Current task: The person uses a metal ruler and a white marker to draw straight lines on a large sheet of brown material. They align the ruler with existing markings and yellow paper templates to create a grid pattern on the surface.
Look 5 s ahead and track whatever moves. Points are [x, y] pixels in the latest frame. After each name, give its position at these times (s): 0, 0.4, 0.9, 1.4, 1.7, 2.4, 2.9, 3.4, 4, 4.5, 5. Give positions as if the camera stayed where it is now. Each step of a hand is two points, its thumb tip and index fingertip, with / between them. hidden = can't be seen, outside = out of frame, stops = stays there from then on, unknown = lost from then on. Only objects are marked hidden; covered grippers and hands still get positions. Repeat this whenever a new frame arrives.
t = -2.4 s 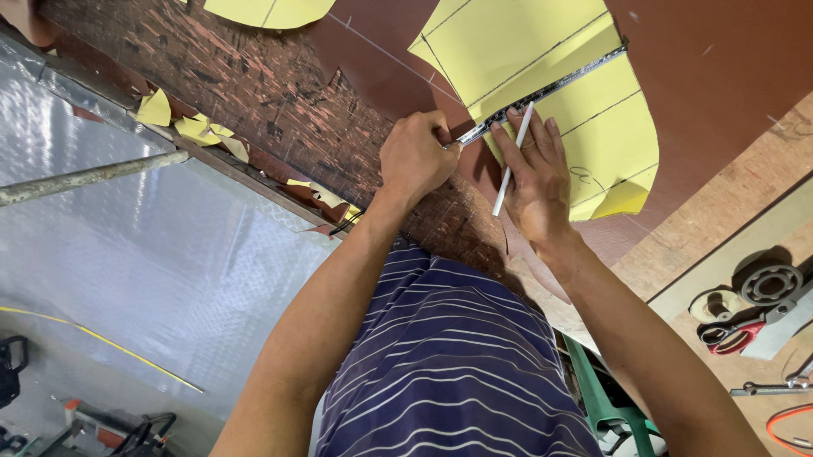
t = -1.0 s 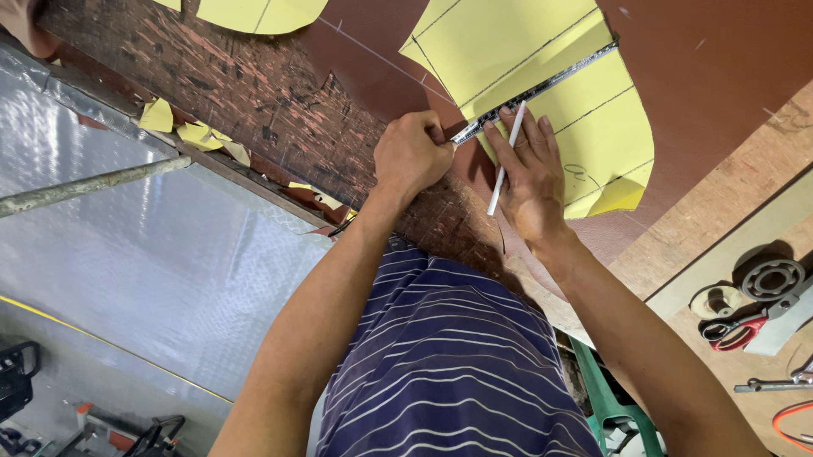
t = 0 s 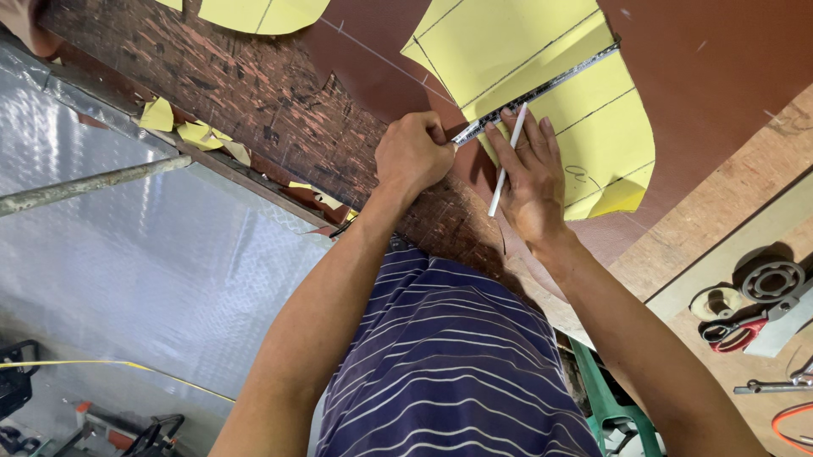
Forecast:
black tape measure: [530, 95] [530, 95] [530, 95] [531, 92] [529, 95] outside outside stops
white marker pen: [508, 159] [509, 158] [509, 158] [510, 156] [508, 161] [578, 156] [696, 159] [672, 124] [654, 72] [652, 54] outside
long yellow paper template: [537, 77] [537, 77] [537, 77] [537, 77] [537, 77] [620, 57] [741, 82] [741, 84] [768, 77] stops
left hand: [447, 150]/[440, 150] [446, 148]/[442, 148] [445, 150]/[442, 151] [446, 143]/[441, 143] [448, 144]/[442, 143] [368, 68]/[359, 74] [339, 36]/[327, 44] [338, 38]/[325, 45] [336, 45]/[326, 44] [329, 34]/[323, 37] [333, 40]/[325, 43]
right hand: [484, 168]/[487, 129] [489, 166]/[488, 126] [481, 168]/[487, 129] [483, 169]/[490, 123] [489, 167]/[490, 125] [563, 150]/[563, 120] [674, 148]/[695, 115] [648, 112]/[665, 78] [632, 55]/[648, 17] [633, 20]/outside outside

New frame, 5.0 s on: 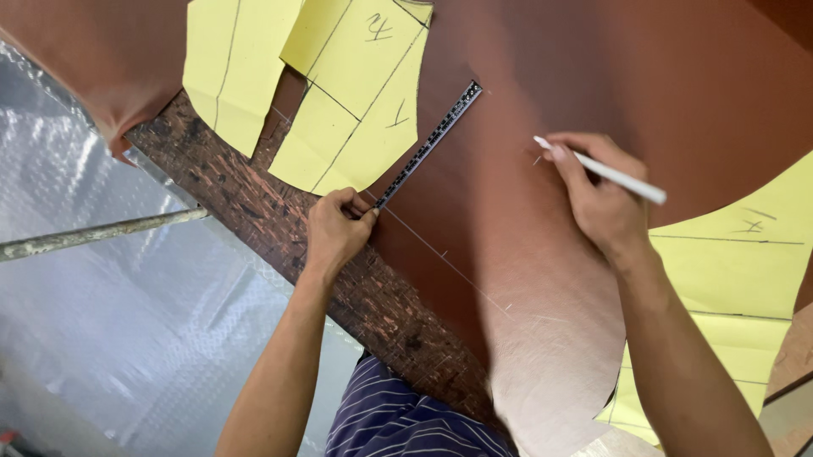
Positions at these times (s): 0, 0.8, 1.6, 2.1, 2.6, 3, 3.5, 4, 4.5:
black tape measure: [426, 147] [425, 147] [428, 147] [430, 145] [445, 166] [547, 256] [552, 251] [550, 256] [553, 260]
white marker pen: [600, 169] [544, 94] [546, 90] [602, 197] [691, 361] [684, 389] [700, 392] [699, 390] [710, 385]
left hand: [373, 212]/[365, 213] [373, 212]/[366, 213] [372, 209]/[364, 208] [371, 213]/[364, 216] [397, 228]/[388, 228] [488, 315]/[482, 314] [484, 306]/[482, 306] [478, 312]/[480, 314] [483, 311]/[478, 312]
right hand: [555, 149]/[551, 135] [501, 97]/[498, 86] [501, 97]/[499, 83] [563, 169]/[566, 158] [656, 326]/[666, 318] [654, 356]/[661, 333] [673, 360]/[677, 338] [673, 358]/[676, 337] [683, 349]/[686, 333]

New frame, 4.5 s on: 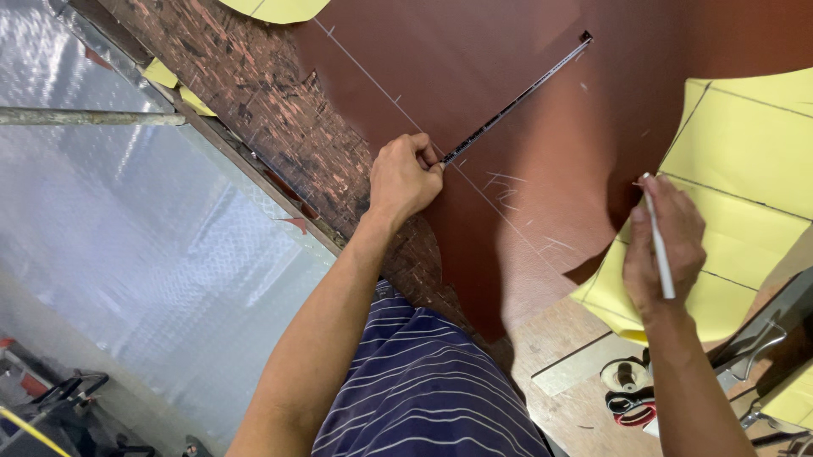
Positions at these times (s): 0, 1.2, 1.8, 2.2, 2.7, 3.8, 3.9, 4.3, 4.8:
black tape measure: [511, 105] [509, 99] [511, 102] [512, 98] [508, 104] outside outside outside outside
white marker pen: [657, 236] [656, 58] [659, 60] [664, 50] [500, 290] [352, 64] [369, 87] [378, 85] [413, 156]
left hand: [433, 167]/[428, 166] [436, 168]/[430, 170] [441, 172]/[432, 173] [435, 163]/[427, 165] [440, 168]/[431, 170] [266, 15]/[257, 21] [269, 12]/[258, 17] [268, 7]/[259, 13] [266, 15]/[257, 20]
right hand: [636, 201]/[642, 183] [604, 53]/[604, 37] [610, 60]/[609, 48] [609, 42]/[607, 28] [483, 272]/[486, 248] [342, 43]/[343, 22] [363, 54]/[366, 44] [370, 58]/[381, 45] [403, 125]/[414, 114]

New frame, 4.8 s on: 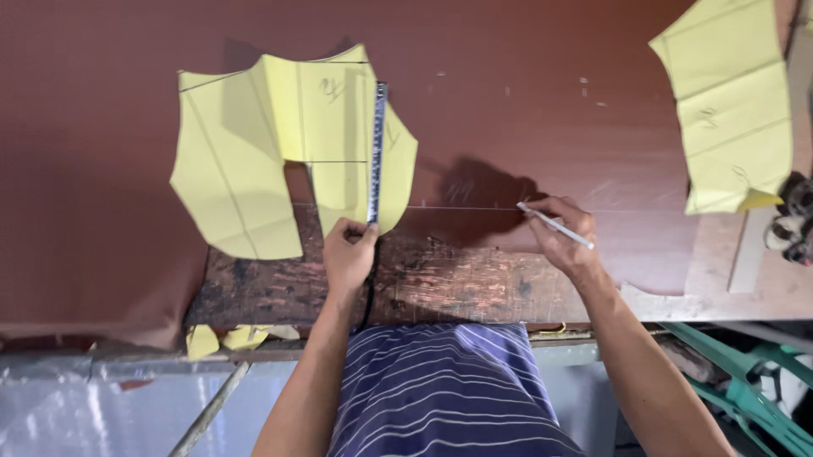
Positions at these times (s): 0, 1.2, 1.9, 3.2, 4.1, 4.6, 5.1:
black tape measure: [377, 155] [362, 155] [499, 214] hidden [200, 116] stops
white marker pen: [556, 226] [707, 215] outside [767, 269] [777, 230] [784, 203] [718, 124]
long yellow paper template: [729, 96] [729, 96] [744, 77] outside stops
notched yellow paper template: [295, 150] [295, 150] [295, 150] [270, 131] [151, 98] stops
long metal ruler: [750, 251] [750, 251] [750, 251] outside [563, 195] [567, 82] [549, 72]
left hand: [374, 230]/[368, 238] [372, 224]/[365, 236] [501, 258]/[487, 275] [378, 165]/[326, 94] [411, 208]/[432, 150] [443, 142]/[462, 96] [456, 100]/[451, 57]
right hand: [528, 214]/[529, 202] [704, 198]/[708, 171] [755, 161]/[803, 141] [723, 260]/[762, 256] [641, 384]/[625, 394] [742, 203]/[756, 206] [687, 137]/[696, 116]

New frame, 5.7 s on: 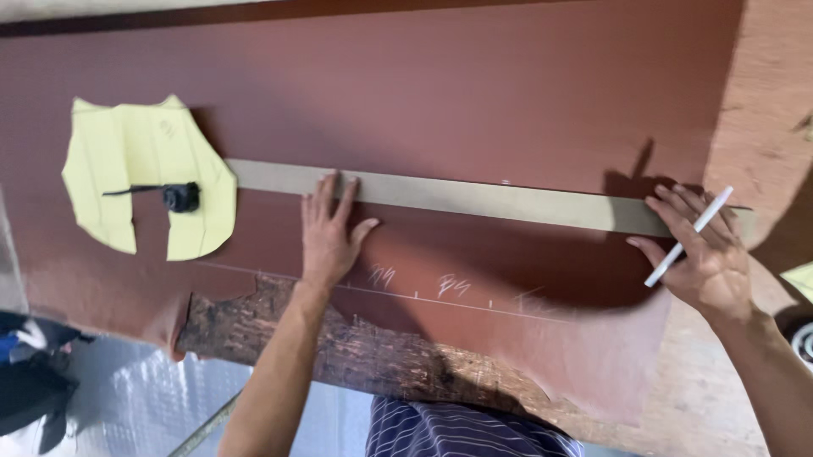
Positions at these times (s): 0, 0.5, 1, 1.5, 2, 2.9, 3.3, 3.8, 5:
white marker pen: [689, 236] [681, 232] [685, 236] [688, 235] [687, 232] [690, 223] [523, 176] [360, 152] [470, 441]
long metal ruler: [470, 199] [458, 197] [460, 198] [454, 193] [446, 194] [426, 194] [435, 196] [409, 193] [352, 302]
left hand: [375, 221]/[352, 178] [387, 215]/[350, 183] [410, 200]/[343, 178] [411, 197]/[346, 173] [411, 199]/[344, 176] [422, 203]/[344, 177] [426, 205]/[342, 178] [426, 203]/[339, 177] [326, 254]/[284, 209]
right hand: [637, 237]/[653, 201] [636, 228]/[644, 202] [639, 230]/[645, 208] [641, 230]/[649, 212] [641, 230]/[648, 211] [645, 211]/[656, 175] [501, 177]/[498, 170] [349, 165]/[352, 160] [451, 423]/[457, 418]

